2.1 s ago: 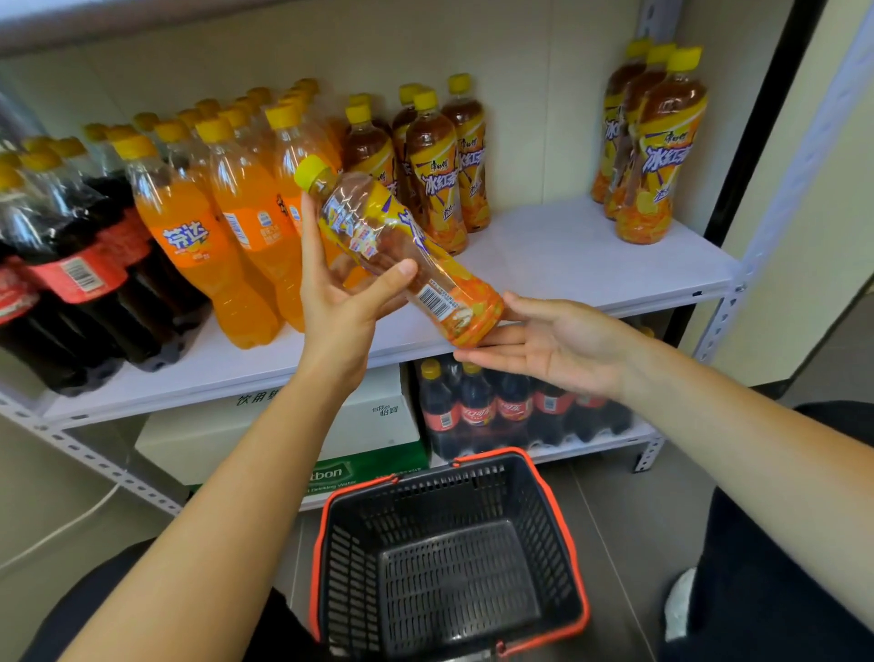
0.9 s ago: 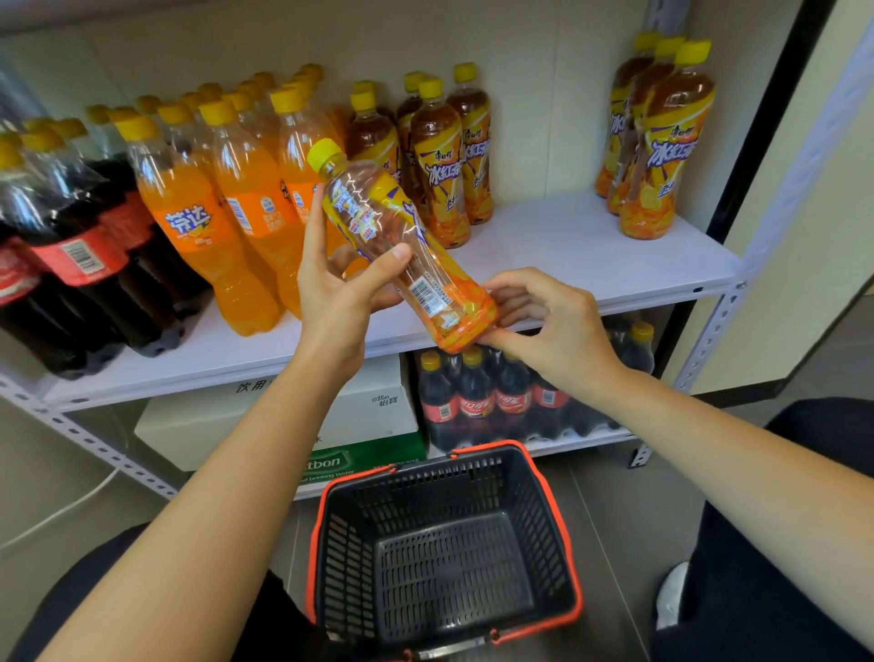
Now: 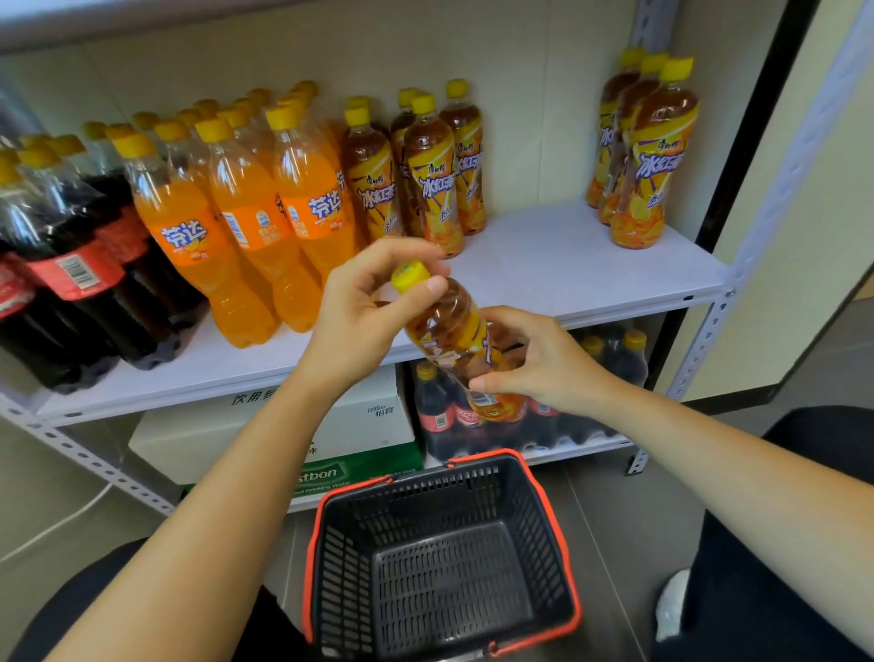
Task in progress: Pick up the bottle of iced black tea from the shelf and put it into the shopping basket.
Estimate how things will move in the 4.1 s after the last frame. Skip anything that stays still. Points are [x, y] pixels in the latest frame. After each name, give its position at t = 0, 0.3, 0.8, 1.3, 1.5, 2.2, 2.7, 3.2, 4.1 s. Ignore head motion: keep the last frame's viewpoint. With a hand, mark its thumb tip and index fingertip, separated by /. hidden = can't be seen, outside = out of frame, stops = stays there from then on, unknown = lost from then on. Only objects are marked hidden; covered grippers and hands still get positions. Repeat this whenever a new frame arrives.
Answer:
iced black tea bottle with yellow cap: [462, 344] [471, 346] [511, 290] [649, 175] [677, 174] [694, 172] stops
iced black tea bottle with yellow cap: [433, 177] [433, 177] [433, 177] [433, 174] [431, 178] [480, 211] [464, 262] [431, 288] [432, 266]
left hand: [437, 275]/[436, 253] [411, 259]/[442, 251] [440, 226]/[445, 213] [468, 224]/[418, 193] [463, 220]/[418, 198] [500, 264]/[478, 225] [471, 291]/[477, 286] [418, 285]/[398, 265] [419, 280]/[379, 222]
right hand: [470, 382]/[467, 322] [475, 380]/[471, 315] [503, 322]/[505, 275] [622, 210]/[653, 167] [649, 210]/[686, 160] [612, 241]/[644, 207] [480, 359]/[503, 305] [488, 339]/[474, 309] [527, 277]/[498, 295]

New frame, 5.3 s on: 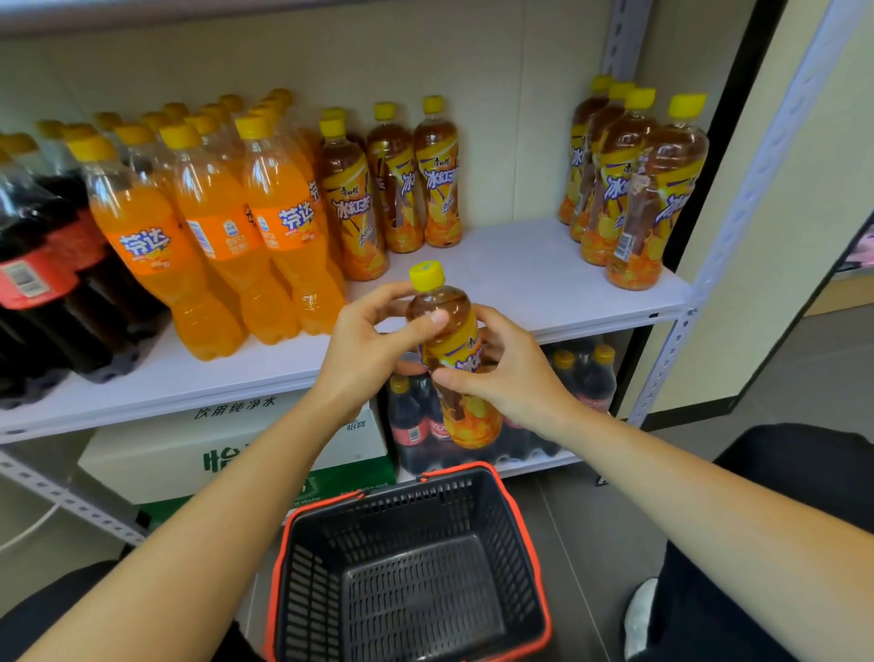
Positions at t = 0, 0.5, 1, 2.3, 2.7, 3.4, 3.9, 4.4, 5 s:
iced black tea bottle with yellow cap: [453, 356] [452, 357] [469, 346] [489, 295] [469, 300] [507, 285] [607, 210] [552, 186] [542, 168]
iced black tea bottle with yellow cap: [351, 201] [351, 201] [351, 201] [351, 201] [351, 201] [351, 201] [355, 196] [388, 198] [406, 193]
left hand: [438, 309]/[436, 286] [426, 310]/[422, 300] [414, 295]/[413, 256] [469, 389]/[462, 304] [455, 342]/[448, 285] [467, 347]/[474, 298] [411, 260]/[358, 223] [407, 261]/[373, 237] [413, 246]/[386, 228]
right hand: [433, 371]/[450, 311] [437, 390]/[443, 314] [450, 361]/[453, 299] [493, 282]/[492, 273] [486, 300]/[480, 287] [495, 303]/[507, 263] [565, 267]/[620, 194] [532, 234]/[567, 192] [525, 227]/[553, 209]

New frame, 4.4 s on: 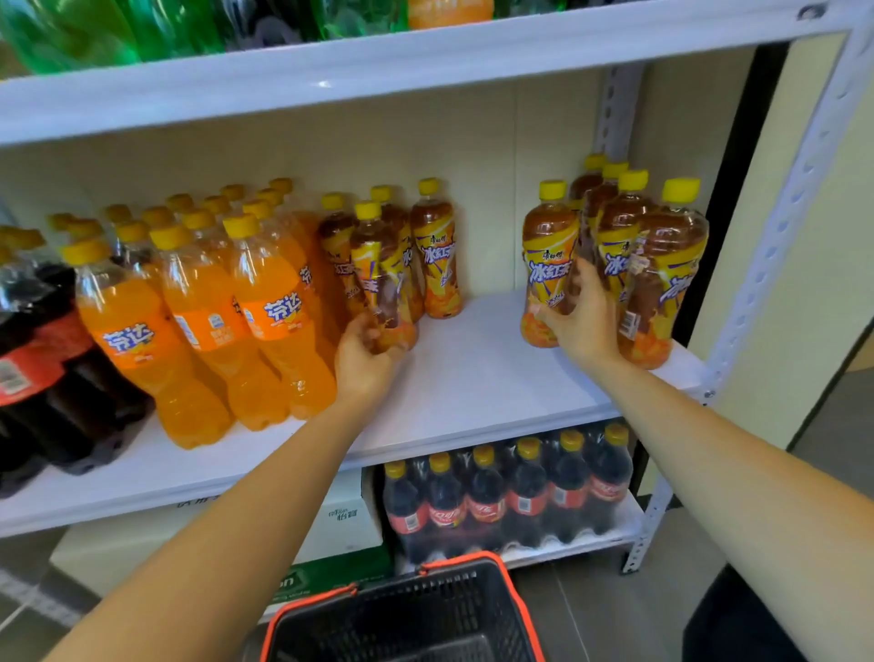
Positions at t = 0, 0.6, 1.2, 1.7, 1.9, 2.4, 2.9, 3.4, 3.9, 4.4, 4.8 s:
iced black tea bottle with yellow cap: [549, 265] [540, 242] [539, 228] [534, 236] stops
iced black tea bottle with yellow cap: [382, 277] [402, 270] [393, 275] [408, 300] [415, 328] [400, 376] [380, 378] [382, 365] [373, 353] [378, 357] [378, 360]
left hand: [403, 338]/[370, 313] [410, 321]/[384, 302] [424, 322]/[392, 289] [440, 340]/[413, 303] [453, 366]/[429, 328] [382, 355]/[373, 298] [352, 325]/[353, 311] [369, 335]/[348, 317] [352, 332]/[317, 308] [363, 337]/[322, 301] [364, 340]/[309, 308]
right hand: [531, 310]/[566, 267] [526, 298]/[554, 279] [522, 287]/[550, 262] [465, 357]/[482, 302] [427, 413]/[447, 349] [433, 438]/[459, 390] [460, 412]/[468, 374] [478, 381]/[477, 359] [491, 371]/[467, 368] [488, 397]/[488, 380] [467, 423]/[478, 366]

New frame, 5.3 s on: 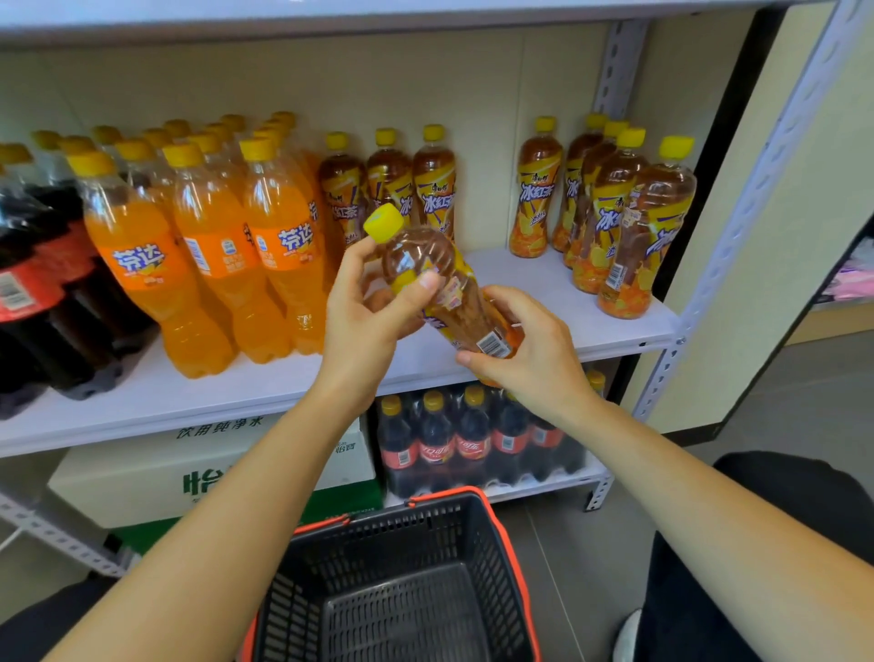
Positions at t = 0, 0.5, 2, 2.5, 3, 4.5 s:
iced black tea bottle with yellow cap: [444, 291] [443, 306] [484, 274] [529, 220] [535, 199] [548, 198]
iced black tea bottle with yellow cap: [389, 177] [389, 177] [389, 177] [389, 177] [407, 193] [428, 236]
left hand: [433, 272]/[402, 236] [363, 233]/[386, 212] [441, 361]/[460, 300] [423, 274]/[410, 250] [420, 245]/[374, 213] [431, 290]/[424, 274]
right hand: [457, 354]/[478, 294] [465, 355]/[475, 296] [476, 302]/[470, 293] [507, 271]/[534, 236] [519, 245]/[546, 230] [445, 325]/[461, 275]

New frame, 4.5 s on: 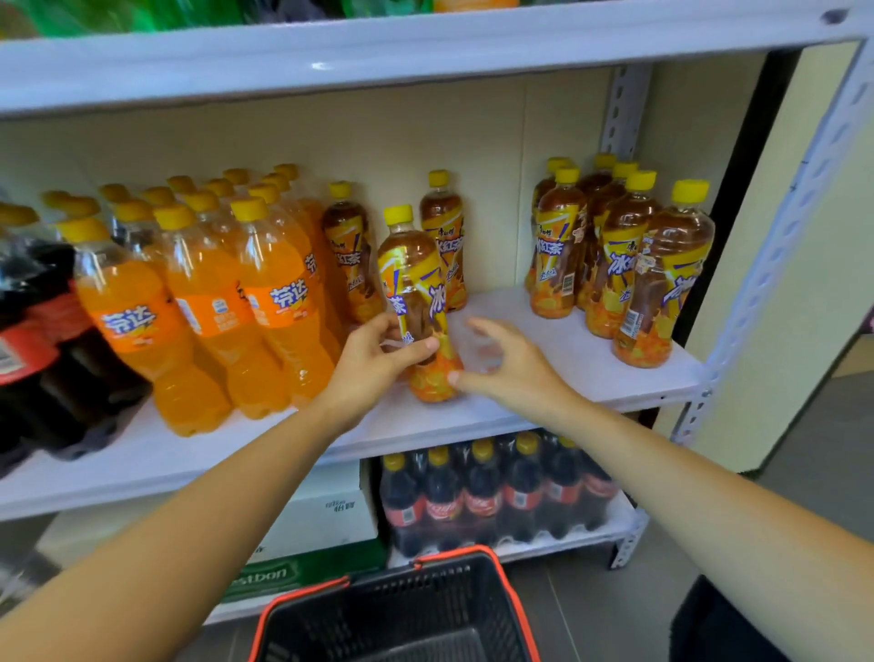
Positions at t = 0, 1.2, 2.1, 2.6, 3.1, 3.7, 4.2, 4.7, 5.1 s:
iced black tea bottle with yellow cap: [418, 304] [371, 360] [378, 348] [427, 348] [446, 354] [446, 343] [472, 313] [468, 336] [465, 338]
left hand: [433, 343]/[425, 325] [350, 337]/[329, 325] [362, 325]/[326, 289] [400, 323]/[396, 291] [387, 325]/[402, 306] [405, 334]/[392, 303] [421, 388]/[423, 359] [426, 379]/[415, 344] [443, 415]/[415, 353]
right hand: [447, 379]/[465, 324] [461, 370]/[450, 352] [451, 392]/[467, 329] [437, 384]/[449, 311] [450, 388]/[463, 310] [449, 386]/[458, 307] [469, 338]/[475, 312] [470, 343]/[458, 337] [471, 342]/[457, 336]

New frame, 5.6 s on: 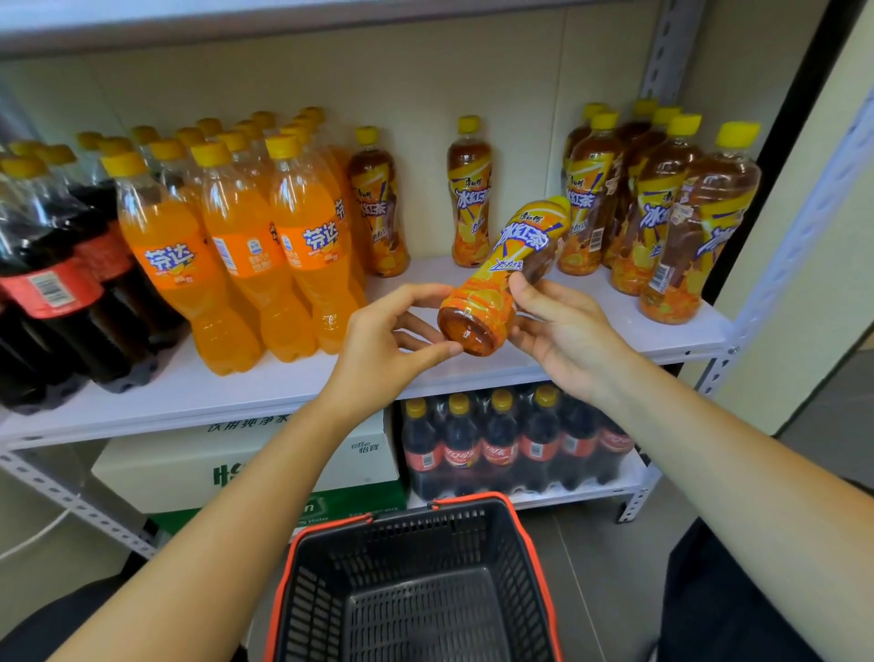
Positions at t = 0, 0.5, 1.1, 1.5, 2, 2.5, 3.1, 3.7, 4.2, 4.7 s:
iced black tea bottle with yellow cap: [507, 274] [574, 220] [602, 211] stops
iced black tea bottle with yellow cap: [470, 191] [470, 191] [470, 192] [471, 198] [488, 245] [462, 271] [444, 269] [450, 269] [439, 261] [437, 256]
left hand: [460, 347]/[452, 289] [451, 292]/[444, 275] [485, 218]/[456, 199] [482, 228]/[459, 212] [500, 291]/[477, 254] [460, 275]/[455, 240] [447, 266]/[436, 259] [456, 285]/[428, 248] [420, 264]/[411, 238] [416, 252]/[405, 245]
right hand: [509, 278]/[495, 281] [555, 269]/[589, 216] [594, 279]/[582, 268] [574, 294]/[576, 261] [502, 331]/[529, 277] [471, 359]/[492, 308] [468, 343]/[486, 304] [465, 324]/[469, 293] [464, 305]/[453, 277] [466, 277]/[468, 241]

